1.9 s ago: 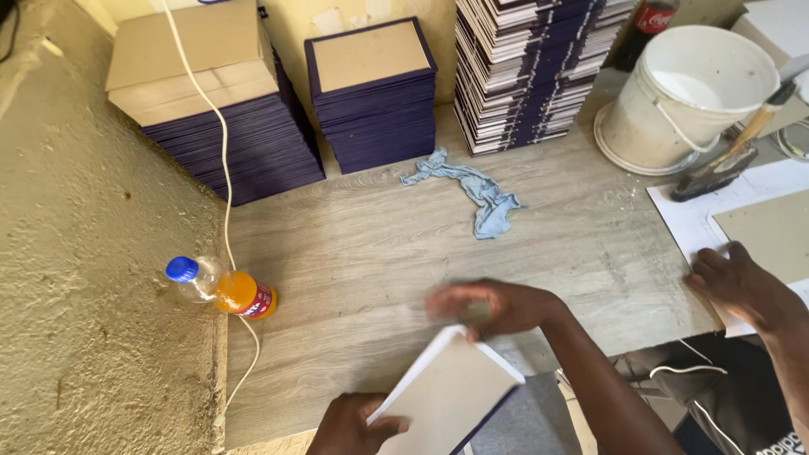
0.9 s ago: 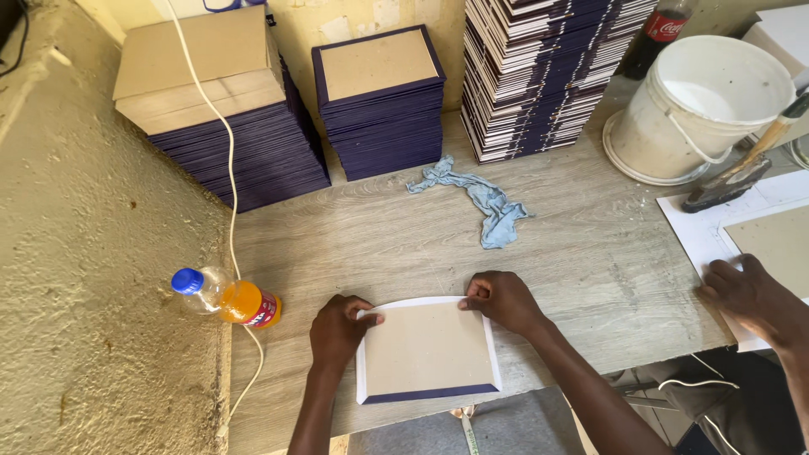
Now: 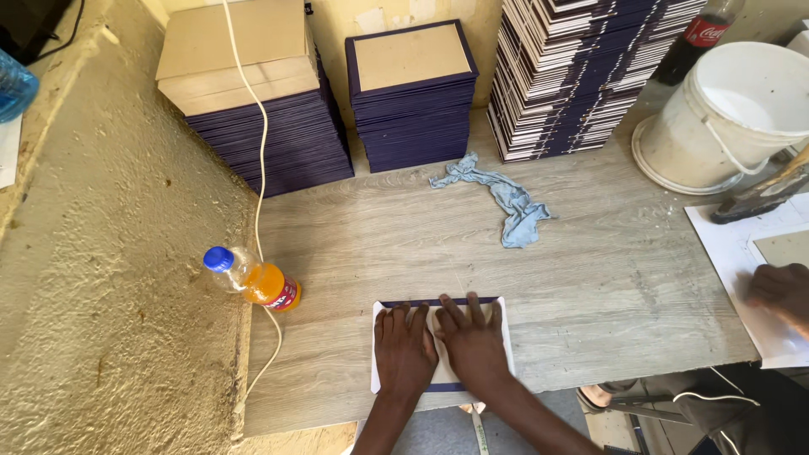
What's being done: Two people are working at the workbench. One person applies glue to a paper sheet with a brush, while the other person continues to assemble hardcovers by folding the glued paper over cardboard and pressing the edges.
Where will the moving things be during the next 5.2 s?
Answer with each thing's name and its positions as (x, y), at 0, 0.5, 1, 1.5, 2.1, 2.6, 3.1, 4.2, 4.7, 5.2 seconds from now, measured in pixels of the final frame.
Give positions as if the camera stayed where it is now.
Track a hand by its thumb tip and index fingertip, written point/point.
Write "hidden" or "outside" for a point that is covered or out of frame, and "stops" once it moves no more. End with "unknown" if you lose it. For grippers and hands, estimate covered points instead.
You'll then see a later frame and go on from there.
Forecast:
cardboard hardcover wrapped in navy paper: (441, 344) (446, 346) (445, 344) (443, 347) (464, 376) (448, 367) (452, 375) (457, 366) (467, 373) (468, 389)
light blue rag: (508, 198) (492, 188) (456, 241) (392, 245) (372, 247) stops
left hand: (424, 334)/(426, 311) (427, 332)/(431, 308) (429, 328)/(425, 304) (425, 334)/(425, 318) (448, 415)/(440, 397) (396, 347)/(412, 335) (397, 349)/(407, 345) (399, 338)/(394, 323) (408, 345)/(420, 327) (425, 345)/(434, 344)
right hand: (442, 342)/(444, 321) (507, 243)/(499, 239) (491, 297)/(494, 300) (385, 310)/(395, 306) (482, 311)/(468, 327) (490, 312)/(475, 308) (482, 317)/(481, 307) (498, 309)/(492, 305) (513, 310)/(504, 311) (505, 329)/(498, 331)

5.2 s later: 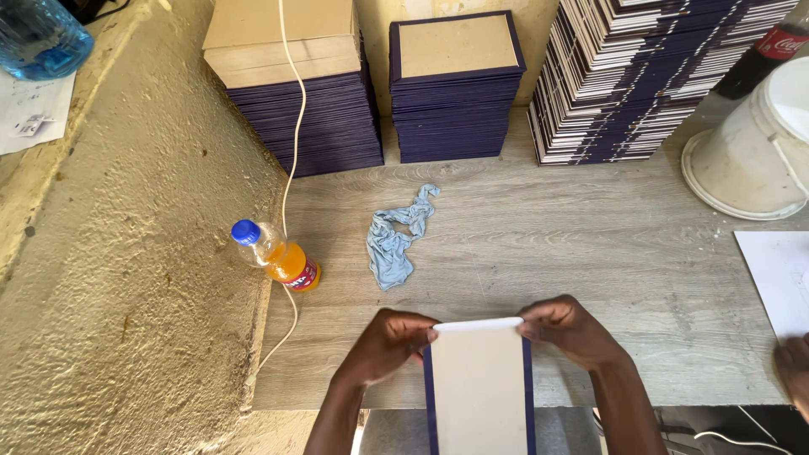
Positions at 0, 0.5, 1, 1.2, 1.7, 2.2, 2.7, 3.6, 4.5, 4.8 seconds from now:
cardboard hardcover wrapped in navy paper: (479, 392) (458, 360) (451, 381) (452, 380) (452, 382) (456, 377) (450, 366) (439, 374) (461, 379) (463, 387)
light blue rag: (394, 238) (394, 238) (394, 238) (430, 248) (406, 250) (410, 193) stops
left hand: (440, 342)/(449, 343) (420, 302)/(424, 300) (440, 336)/(442, 318) (440, 336)/(439, 317) (452, 352)/(452, 344) unknown
right hand: (524, 336)/(516, 337) (461, 309)/(474, 300) (423, 288)/(390, 279) (443, 306)/(456, 316) (440, 303)/(430, 309) (460, 342)/(465, 330) (473, 308)/(477, 332) (482, 322)/(473, 312) (506, 320)/(501, 324) (510, 326)/(510, 338)

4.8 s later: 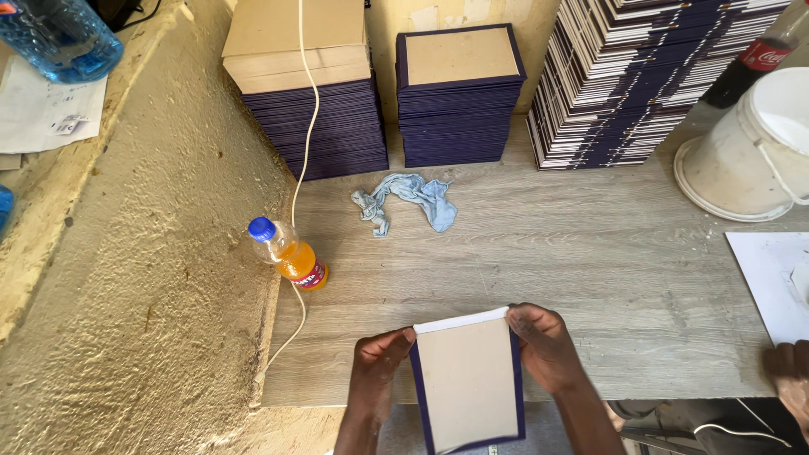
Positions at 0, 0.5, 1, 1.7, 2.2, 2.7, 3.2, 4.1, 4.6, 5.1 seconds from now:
cardboard hardcover wrapped in navy paper: (469, 382) (452, 350) (455, 363) (454, 369) (455, 367) (454, 368) (560, 320) (529, 285) (540, 285) (562, 291)
light blue rag: (415, 197) (415, 197) (415, 197) (449, 253) (454, 258) (378, 247) stops
left hand: (417, 339)/(422, 344) (415, 297)/(419, 295) (439, 323)/(434, 295) (437, 335)/(436, 312) (439, 336)/(439, 316) (427, 348)/(427, 327) (415, 348)/(413, 336) unknown
right hand: (513, 323)/(514, 335) (470, 298)/(475, 292) (464, 330)/(475, 327) (479, 319)/(492, 320) (488, 324)/(501, 322) (459, 333)/(446, 313) (589, 375)/(589, 371) (542, 335)/(537, 334) (545, 339)/(555, 342) (548, 338)/(551, 348)

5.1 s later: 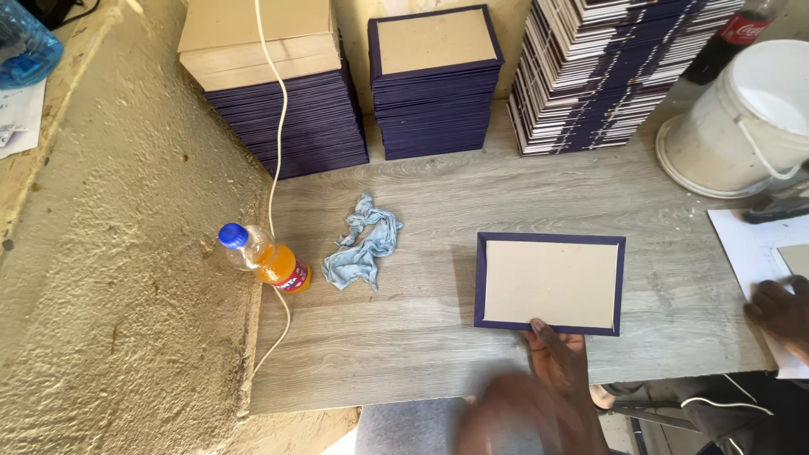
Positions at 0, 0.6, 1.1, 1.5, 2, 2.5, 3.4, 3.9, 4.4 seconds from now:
cardboard hardcover wrapped in navy paper: (550, 283) (556, 286) (511, 300) (499, 293) (485, 268) (485, 275) (497, 281) (504, 288) (505, 277)
right hand: (538, 332)/(542, 342) (502, 351)/(529, 367) (480, 373)/(524, 383) (480, 369)/(477, 352) (524, 338)/(522, 314) (515, 344)/(504, 335) (500, 359)/(499, 342) (501, 361)/(504, 363) (505, 356)/(503, 352)

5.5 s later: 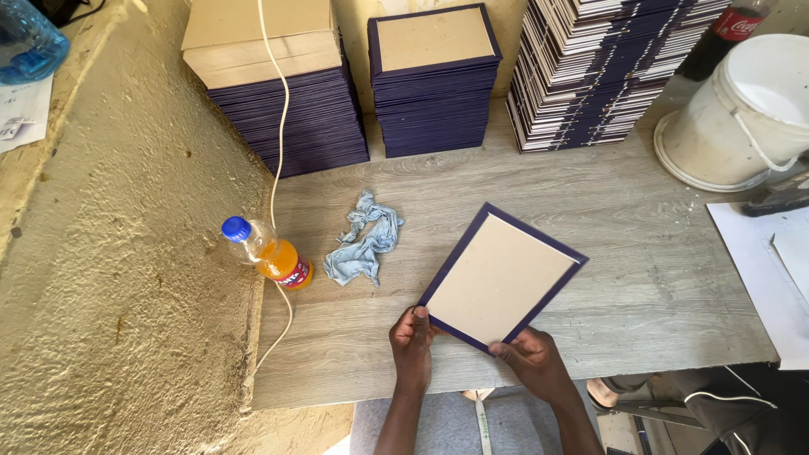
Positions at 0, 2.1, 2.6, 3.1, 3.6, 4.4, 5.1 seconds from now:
cardboard hardcover wrapped in navy paper: (502, 279) (432, 39) stops
cardboard hardcover wrapped in navy paper: hidden (583, 377) (485, 371) (460, 327) (471, 304) (456, 328) (468, 324)
left hand: (423, 314)/(434, 332) (533, 408)/(520, 411) (453, 357)/(442, 353) (426, 297)/(411, 286) (431, 275)/(416, 270) (412, 324)/(394, 312) (434, 306)/(437, 281)
right hand: (496, 352)/(491, 343) (602, 316)/(596, 302) (536, 357)/(528, 348) (500, 302)/(493, 290) (498, 267)/(505, 266) (490, 287)/(498, 290) (443, 307)/(446, 293)

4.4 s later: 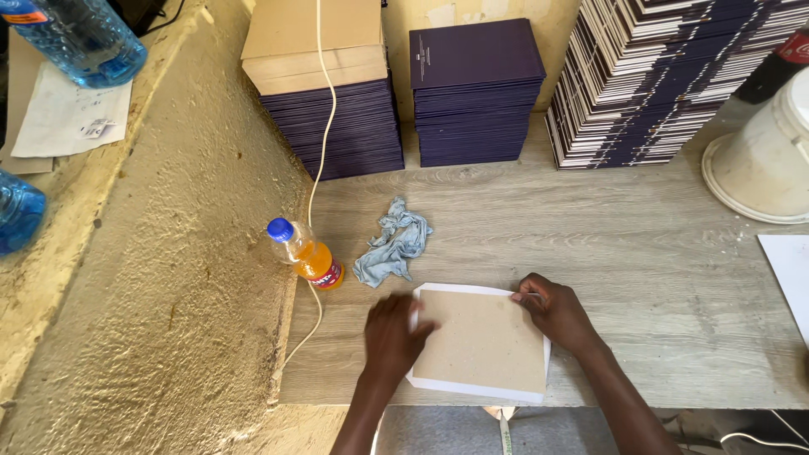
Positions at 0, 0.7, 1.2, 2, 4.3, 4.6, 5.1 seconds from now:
cardboard hardcover wrapped in navy paper: (480, 341) (493, 338) (491, 336) (494, 339) (419, 385) (481, 390) (498, 390)
light blue rag: (394, 245) (394, 245) (394, 245) (394, 245) (511, 244) (575, 210) (575, 210)
left hand: (437, 334)/(419, 320) (460, 317)/(464, 292) (464, 329)/(465, 301) (471, 325)/(469, 302) (398, 428)/(400, 415) (458, 413)/(450, 413) (454, 367)/(439, 359)
right hand: (517, 303)/(526, 307) (468, 319)/(472, 305) (475, 334)/(477, 311) (403, 282)/(384, 278) (525, 283)/(517, 250) (527, 355)/(492, 316) (549, 373)/(549, 366)

